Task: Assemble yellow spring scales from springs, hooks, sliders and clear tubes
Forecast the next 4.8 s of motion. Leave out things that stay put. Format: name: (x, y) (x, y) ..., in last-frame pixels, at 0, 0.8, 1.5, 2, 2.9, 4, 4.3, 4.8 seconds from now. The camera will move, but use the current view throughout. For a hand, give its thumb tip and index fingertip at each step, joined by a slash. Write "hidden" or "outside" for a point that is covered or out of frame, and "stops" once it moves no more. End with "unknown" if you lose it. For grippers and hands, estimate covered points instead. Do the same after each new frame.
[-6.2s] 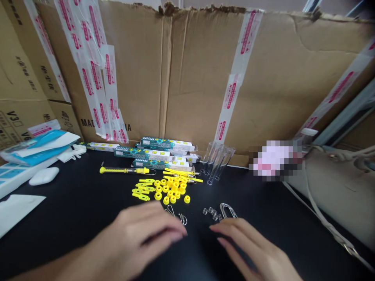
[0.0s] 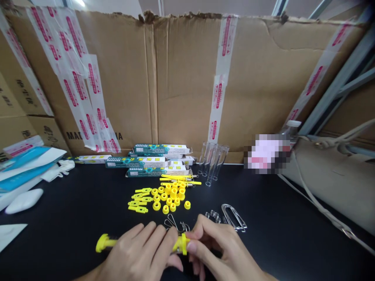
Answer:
yellow threaded cap: (188, 244) (189, 246) (189, 245) (188, 240) (188, 246) (187, 244) (186, 237) (186, 238)
left hand: (182, 255)/(175, 233) (185, 257)/(176, 233) (173, 249)/(174, 231) (181, 251)/(173, 227) (173, 248)/(172, 232) (172, 242)/(172, 230) (176, 243)/(172, 227) (175, 243)/(173, 227)
right hand: (186, 245)/(195, 251) (187, 242)/(194, 251) (189, 251)/(189, 245) (191, 252)/(189, 252) (188, 253)/(193, 259) (192, 265)/(183, 265) (185, 237)/(188, 247) (188, 251)/(188, 238)

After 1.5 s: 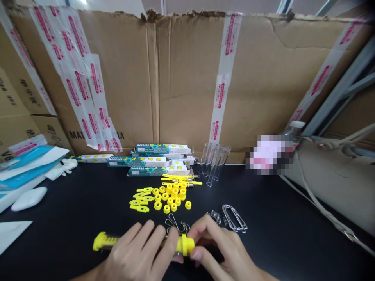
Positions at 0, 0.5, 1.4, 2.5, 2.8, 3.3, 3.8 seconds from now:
yellow threaded cap: (190, 245) (188, 240) (189, 245) (187, 244) (186, 237) stops
left hand: (174, 249)/(174, 231) (181, 250)/(174, 227) (173, 248)/(173, 232) (173, 242)/(172, 229) (176, 243)/(173, 227) stops
right hand: (190, 251)/(190, 244) (191, 252)/(190, 252) (189, 253)/(193, 259) (192, 265)/(184, 265) (186, 237)/(188, 246) (189, 250)/(188, 238) (186, 251)/(191, 254)

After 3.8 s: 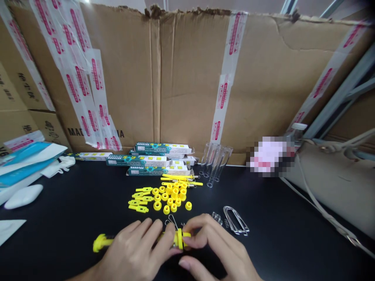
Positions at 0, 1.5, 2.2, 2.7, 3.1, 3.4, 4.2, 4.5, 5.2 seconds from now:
yellow spring scale with clear tube: (139, 241) (141, 238) (140, 237) (139, 236) (140, 237) (140, 237) (139, 236) (140, 236) (151, 229)
yellow threaded cap: (186, 239) (189, 235) (187, 233) (185, 221) (184, 213) (183, 210) (180, 210) stops
yellow threaded cap: (189, 206) (189, 206) (189, 206) (188, 205) (188, 205) (185, 204) (182, 202) stops
left hand: (177, 245)/(173, 229) (176, 239)/(173, 225) (175, 237)/(173, 224) (175, 236)/(172, 226) (176, 237)/(172, 227) (176, 235)/(172, 226) (175, 233)/(171, 225) (172, 237)/(169, 226) (168, 231)/(176, 206)
right hand: (187, 254)/(193, 257) (187, 239)/(189, 238) (187, 237)/(186, 242) (195, 215)/(177, 212) (191, 214)/(182, 205) (191, 212)/(179, 203) (189, 207)/(183, 213) (173, 240)/(173, 230) (183, 232)/(181, 219)

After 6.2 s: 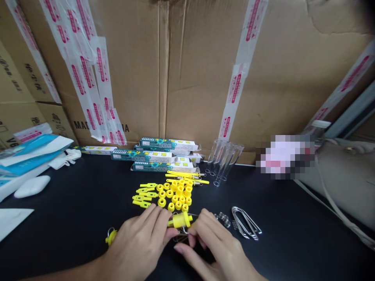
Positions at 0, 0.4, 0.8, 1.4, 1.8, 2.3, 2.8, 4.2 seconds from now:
yellow spring scale with clear tube: (150, 229) (150, 234) (150, 236) (150, 230) (151, 228) (146, 231) stops
U-shaped metal handle: (192, 226) (197, 233) (197, 237) (197, 222) (199, 219) (202, 220) (197, 222) (197, 232)
left hand: (174, 227)/(171, 225) (181, 234)/(172, 235) (182, 238)/(172, 237) (178, 230)/(173, 225) (176, 230)/(179, 214) (166, 228)/(177, 216) (164, 238)/(176, 220) (172, 238)/(180, 218)
right hand: (180, 241)/(189, 250) (191, 234)/(200, 262) (192, 237)/(201, 265) (188, 234)/(196, 249) (195, 237)/(197, 248) (197, 236)/(189, 220) (191, 230)/(198, 233) (191, 237)/(204, 261)

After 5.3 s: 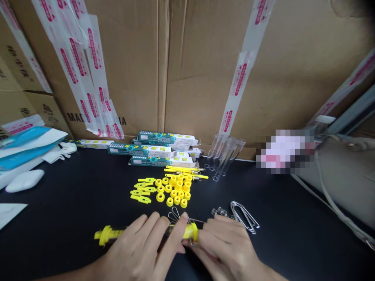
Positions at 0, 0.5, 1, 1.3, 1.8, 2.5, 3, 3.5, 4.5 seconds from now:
yellow spring scale with clear tube: (148, 233) (148, 238) (147, 242) (146, 246) (131, 217) stops
U-shaped metal handle: (199, 232) (199, 238) (201, 242) (202, 246) (226, 223) (245, 204) (243, 217) (243, 217) hidden
bunch of U-shaped metal handles: (244, 216) (244, 216) (244, 216) (244, 216) (244, 216) (244, 216) (244, 216) (246, 219) (209, 190)
left hand: (177, 238)/(185, 216) (174, 245)/(185, 223) (180, 249)/(185, 222) (182, 257)/(186, 229) (160, 209)/(161, 196) (162, 210)/(162, 198) stops
right hand: (194, 235)/(203, 259) (193, 240)/(207, 266) (193, 246)/(209, 269) (192, 249)/(210, 270) (209, 213)/(242, 249) (243, 199)/(253, 215) (240, 223)/(253, 233) (242, 215)/(229, 193) (216, 185)/(213, 186)

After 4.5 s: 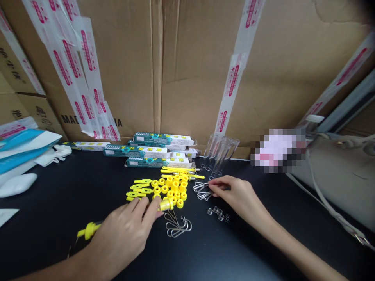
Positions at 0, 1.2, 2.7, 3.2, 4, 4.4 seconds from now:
yellow spring scale with clear tube: (128, 218) (129, 218) (129, 218) (130, 218) (140, 248) (139, 245)
bunch of small metal springs: (218, 213) (197, 212) (192, 212) (194, 213) hidden hidden
small metal coil spring: hidden hidden hidden (199, 201) (179, 233) (176, 233)
left hand: (157, 212)/(158, 202) (158, 212)/(159, 203) (155, 212)/(159, 204) (157, 213)/(161, 202) (156, 246)/(172, 231) (157, 243)/(168, 226)
right hand: (211, 185)/(209, 186) (197, 219)/(191, 210) (198, 212)/(190, 209) (201, 204)/(196, 201) (178, 236)/(177, 220) (180, 236)/(177, 225)

